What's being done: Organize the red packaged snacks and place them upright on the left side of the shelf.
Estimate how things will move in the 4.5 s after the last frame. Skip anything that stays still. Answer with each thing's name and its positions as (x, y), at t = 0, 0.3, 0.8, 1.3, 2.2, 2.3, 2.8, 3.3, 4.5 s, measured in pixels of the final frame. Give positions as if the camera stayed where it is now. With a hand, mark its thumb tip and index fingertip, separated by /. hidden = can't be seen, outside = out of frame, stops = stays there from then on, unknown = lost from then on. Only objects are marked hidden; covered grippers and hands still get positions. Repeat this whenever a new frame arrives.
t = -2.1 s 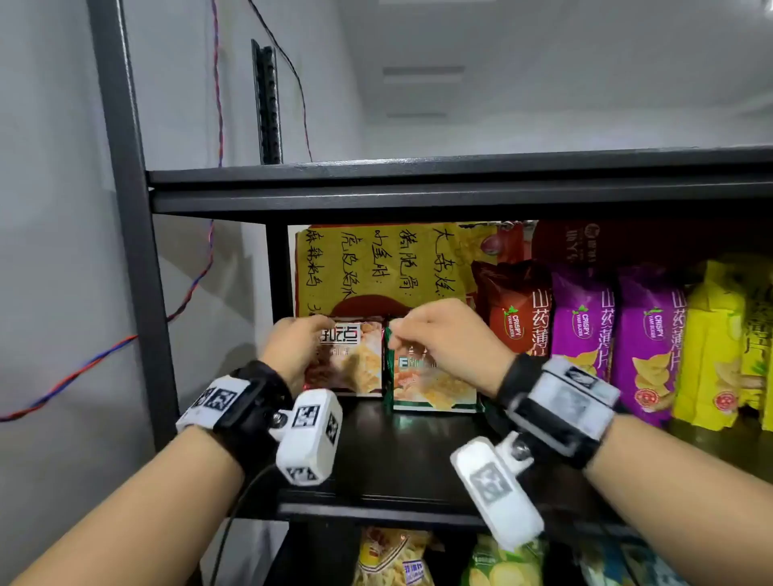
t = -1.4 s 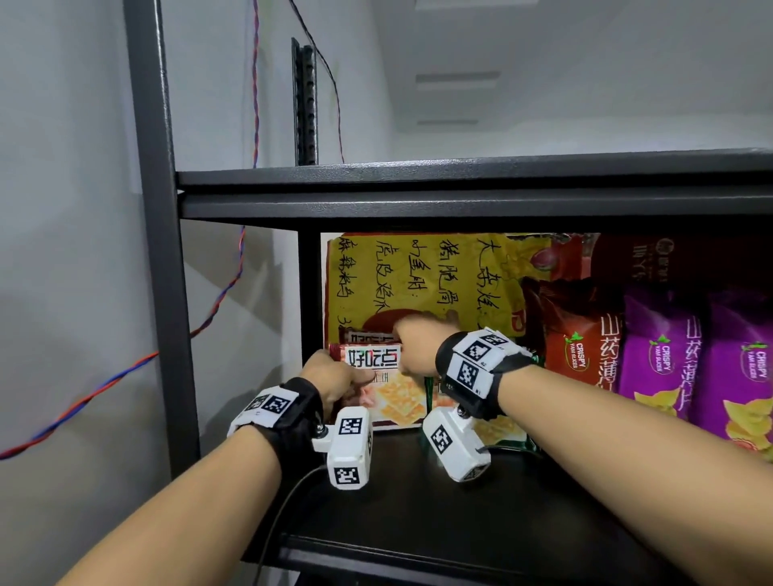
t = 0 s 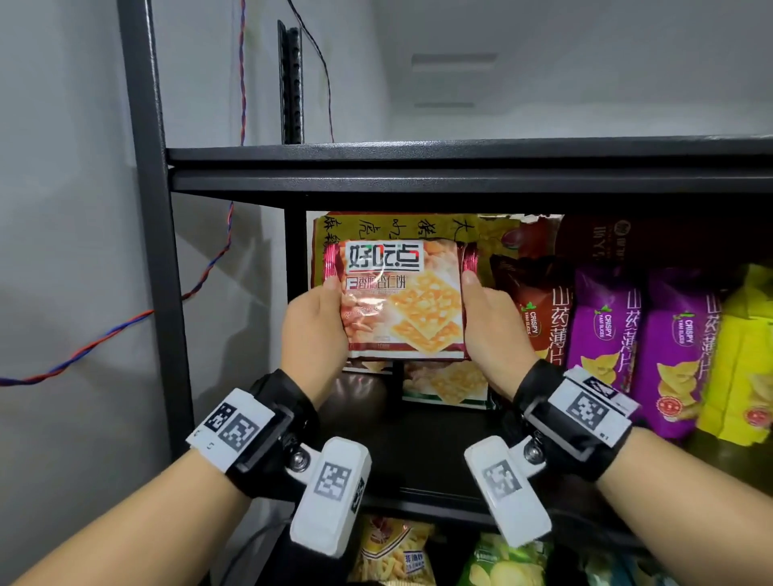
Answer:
red cracker packet: (401, 298) (418, 298) (385, 294) (394, 306) (360, 299) (358, 302) (328, 339) (329, 378) (331, 401)
red cracker packet: (367, 366) (367, 366) (367, 366) (367, 366) hidden hidden hidden (358, 328) (347, 272)
left hand: (328, 278)/(352, 310) (339, 323)/(381, 260) (386, 306)/(371, 292) (361, 315)/(328, 275) (340, 307)/(349, 289) (341, 310)/(343, 291) (324, 298)/(306, 305) (323, 344)/(307, 347) (341, 279)/(310, 258)
right hand: (471, 267)/(463, 329) (488, 271)/(496, 310) (446, 286)/(435, 307) (411, 321)/(416, 318) (391, 309)/(403, 305) (391, 317)/(392, 311) (375, 344)/(377, 358) (358, 301)/(376, 301) (369, 272)/(376, 238)

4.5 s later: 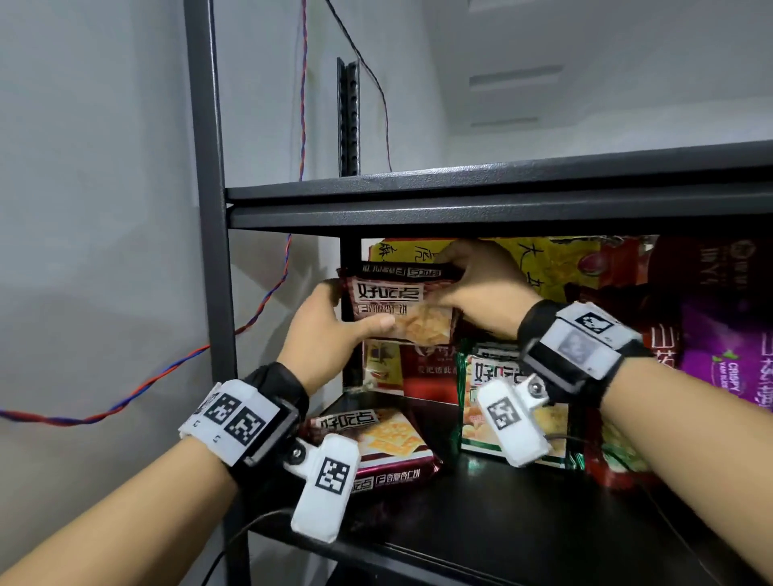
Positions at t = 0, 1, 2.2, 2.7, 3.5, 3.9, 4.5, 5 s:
red cracker packet: (401, 304) (455, 350) (456, 330) (433, 363) (471, 340) (415, 347) (426, 348) (399, 345)
left hand: (394, 313)/(363, 290) (376, 303)/(396, 327) (356, 344)/(382, 324) (396, 298)/(406, 301) (417, 352)/(448, 345) (460, 355)/(436, 312) (411, 346)/(401, 320) (464, 364)/(425, 309)
right hand: (424, 305)/(432, 267) (530, 270)/(535, 320) (531, 311)/(504, 311) (507, 280)/(485, 343) (511, 314)/(481, 318) (432, 409)/(430, 303) (451, 374)/(445, 349) (421, 393)/(414, 303)

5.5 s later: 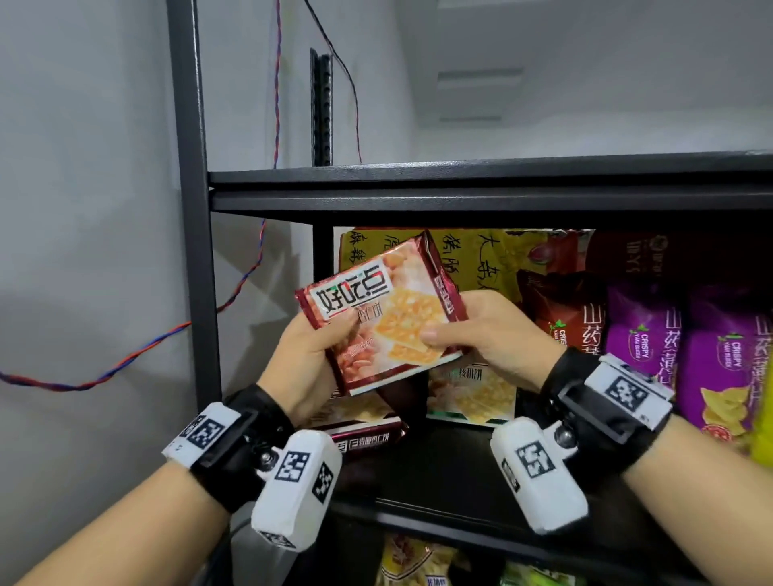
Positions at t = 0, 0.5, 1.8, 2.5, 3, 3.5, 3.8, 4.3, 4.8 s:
red cracker packet: (360, 422) (360, 422) (368, 385) (362, 360) (373, 361) (382, 359) stops
red cracker packet: (384, 314) (384, 322) (396, 269) (368, 325) (385, 316) hidden hidden hidden hidden
green cracker packet: (471, 391) (471, 391) (471, 391) (471, 391) (471, 391) (464, 372) (461, 377) (460, 378) (456, 387)
left hand: (355, 319)/(364, 298) (349, 321)/(352, 305) (349, 397)/(338, 325) (345, 361)/(344, 327) (354, 352)/(345, 300) (382, 363)/(383, 312) (386, 366)/(389, 305) (357, 357)/(385, 314) (373, 371)/(397, 319)
right hand: (417, 337)/(427, 336) (408, 353)/(411, 322) (415, 262)/(417, 263) (388, 313)/(389, 309) (394, 306)/(403, 312) (445, 350)/(468, 339) (454, 374)/(461, 350) (456, 376)/(452, 345) (436, 375)/(436, 339)

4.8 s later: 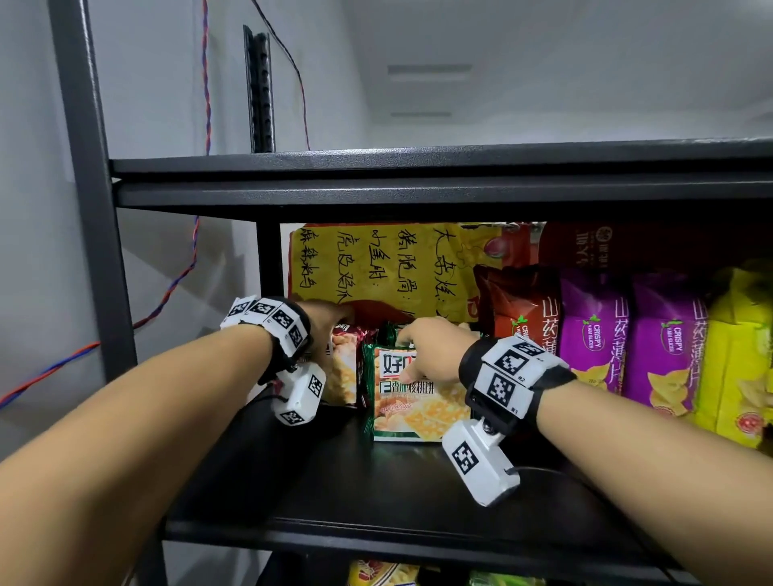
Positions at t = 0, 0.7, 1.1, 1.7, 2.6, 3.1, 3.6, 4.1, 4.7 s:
red cracker packet: (342, 366) (336, 367) (286, 349) stops
green cracker packet: (418, 393) (418, 393) (412, 388) (392, 347) (407, 325) (415, 317) (387, 355) (388, 345) (417, 343)
left hand: (330, 378)/(354, 321) (333, 361)/(352, 300) (381, 312)/(364, 321) (313, 298)/(365, 312) (331, 326)/(341, 349) (340, 353)/(357, 293) (374, 331)/(356, 303) (351, 304)/(354, 288) (332, 378)/(382, 338)
right hand: (396, 378)/(395, 340) (397, 376)/(395, 340) (391, 373)/(391, 332) (437, 282)/(416, 320) (458, 293)/(461, 334) (472, 314)/(451, 321) (454, 299)/(435, 314) (443, 300)/(416, 346) (440, 372)/(424, 342)

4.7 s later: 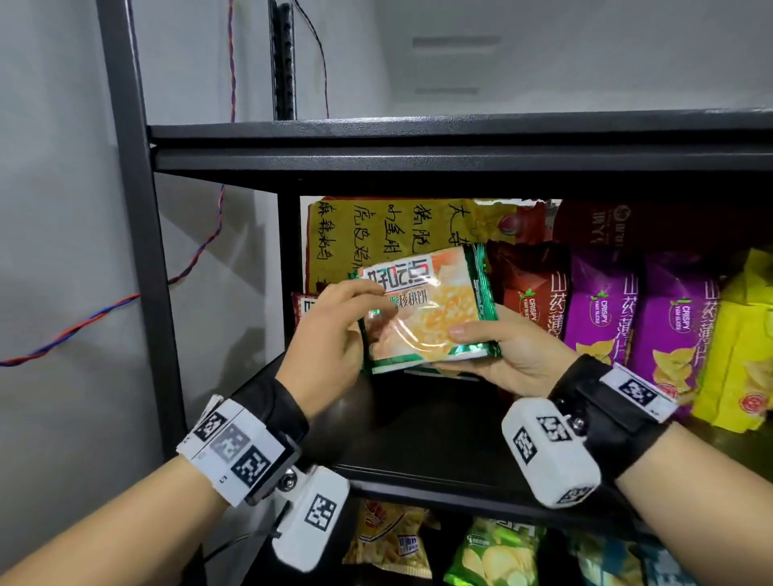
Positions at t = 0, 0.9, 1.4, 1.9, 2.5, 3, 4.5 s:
green cracker packet: (425, 308) (385, 311) (377, 290) (384, 298) (382, 299) (383, 318) (292, 340)
green cracker packet: (442, 361) (442, 361) (442, 361) (442, 361) (442, 361) hidden (424, 354)
left hand: (345, 337)/(392, 303) (375, 314)/(374, 286) (416, 309)/(393, 283) (361, 310)/(358, 282) (354, 310)/(352, 278) (357, 301)/(365, 309) (393, 329)/(363, 288)
right hand: (445, 337)/(433, 310) (427, 329)/(416, 317) (398, 346)/(388, 281) (431, 318)/(432, 294) (433, 318)/(426, 297) (411, 299)/(408, 327) (413, 349)/(425, 313)

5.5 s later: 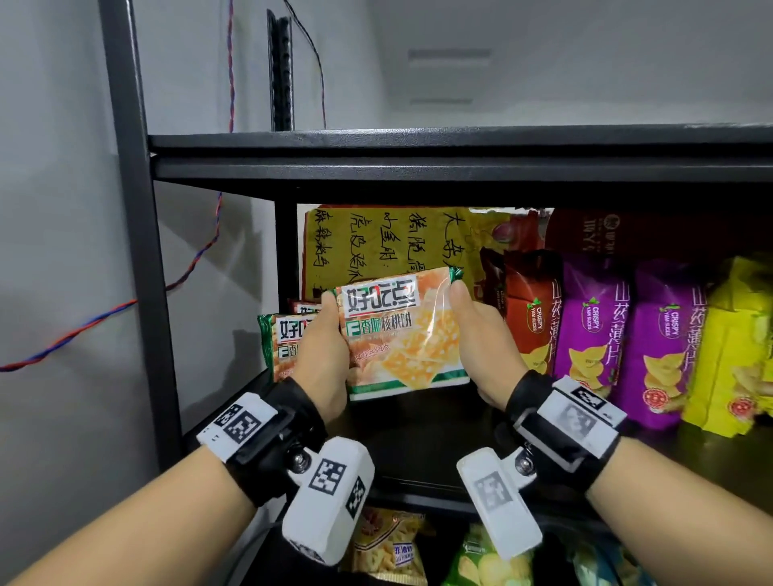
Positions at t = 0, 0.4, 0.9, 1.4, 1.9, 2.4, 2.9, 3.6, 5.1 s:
green cracker packet: (399, 335) (401, 332) (397, 332) (416, 322) (421, 297) (394, 296) (418, 347) (436, 325) (389, 332)
left hand: (325, 292)/(379, 304) (326, 291)/(343, 313) (317, 296)/(326, 322) (344, 321)/(349, 335) (343, 305)/(365, 305) (382, 303)/(398, 304) (424, 347)/(403, 309) (367, 321)/(362, 332) (361, 343)/(357, 303)
right hand: (454, 279)/(435, 314) (461, 285)/(455, 302) (470, 287)/(481, 322) (474, 297)/(469, 329) (479, 319)/(453, 317) (429, 358)/(436, 364) (434, 335)/(430, 326) (456, 333)/(452, 308) (424, 364)/(426, 330)

